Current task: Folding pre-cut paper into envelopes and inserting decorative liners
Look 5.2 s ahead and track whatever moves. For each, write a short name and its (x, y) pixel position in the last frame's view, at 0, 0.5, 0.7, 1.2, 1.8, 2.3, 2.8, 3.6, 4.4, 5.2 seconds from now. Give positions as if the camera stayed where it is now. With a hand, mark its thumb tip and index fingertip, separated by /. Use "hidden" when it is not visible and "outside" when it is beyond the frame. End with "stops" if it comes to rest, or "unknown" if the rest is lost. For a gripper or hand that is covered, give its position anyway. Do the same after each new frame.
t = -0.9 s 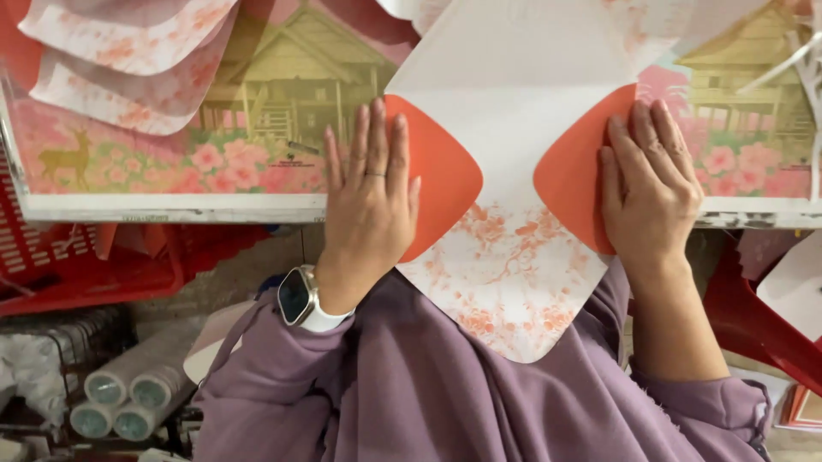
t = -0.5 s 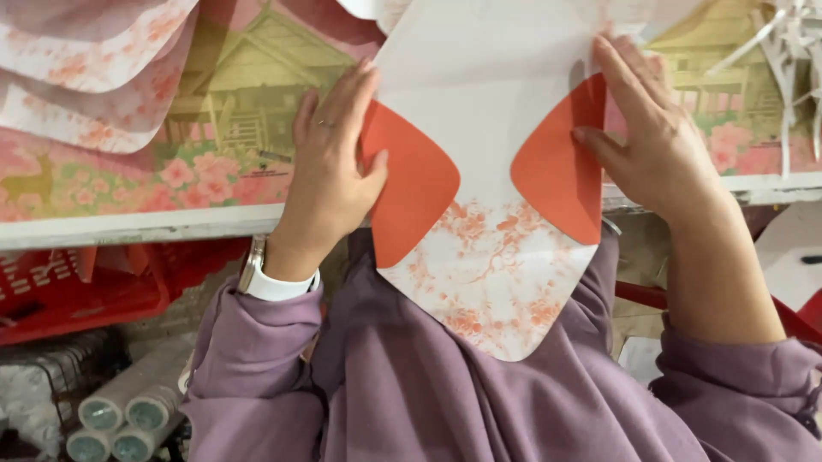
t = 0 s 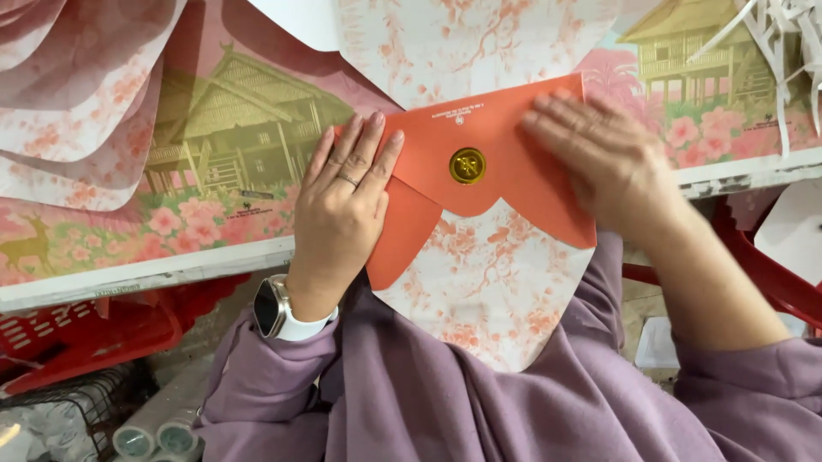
coral envelope with floral lining and gold seal: (478, 182) (459, 226) (458, 237) (455, 219) outside hidden hidden hidden hidden hidden
coral envelope with floral lining and gold seal: (469, 36) (469, 36) (469, 36) (469, 36) (465, 122) (473, 186) (458, 204) (465, 212) (457, 209) (454, 211)
left hand: (368, 172)/(399, 134) (360, 189)/(340, 135) (417, 242)/(417, 200) (358, 258)/(354, 219) (163, 153)/(170, 116) (339, 169)/(343, 113) (331, 153)/(332, 145) (317, 159)/(344, 156) (385, 199)/(349, 152) (357, 169)/(347, 167)
right hand: (542, 157)/(524, 128) (507, 227)/(486, 204) (511, 226)/(483, 202) (575, 199)/(559, 180) (558, 220)/(554, 215) (612, 97)/(612, 66) (598, 95)/(592, 79) (696, 132)/(699, 106) (576, 141)/(569, 120) (568, 125)/(572, 122)

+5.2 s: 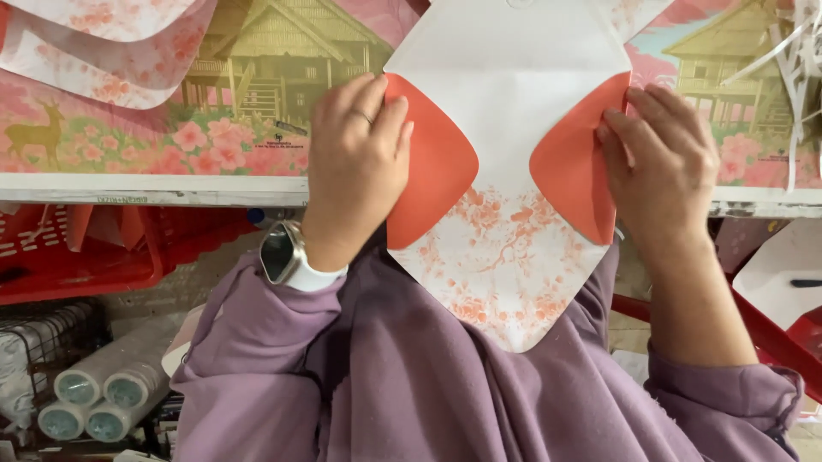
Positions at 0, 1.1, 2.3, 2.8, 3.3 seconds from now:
coral envelope with floral lining and gold seal: (636, 15) (636, 15) outside (522, 180) (525, 169)
left hand: (403, 118)/(397, 111) (476, 207)/(512, 173) unknown
right hand: (607, 119)/(614, 114) (543, 185)/(530, 158) (589, 86)/(584, 87) (624, 169)/(599, 166) (647, 109)/(645, 97)

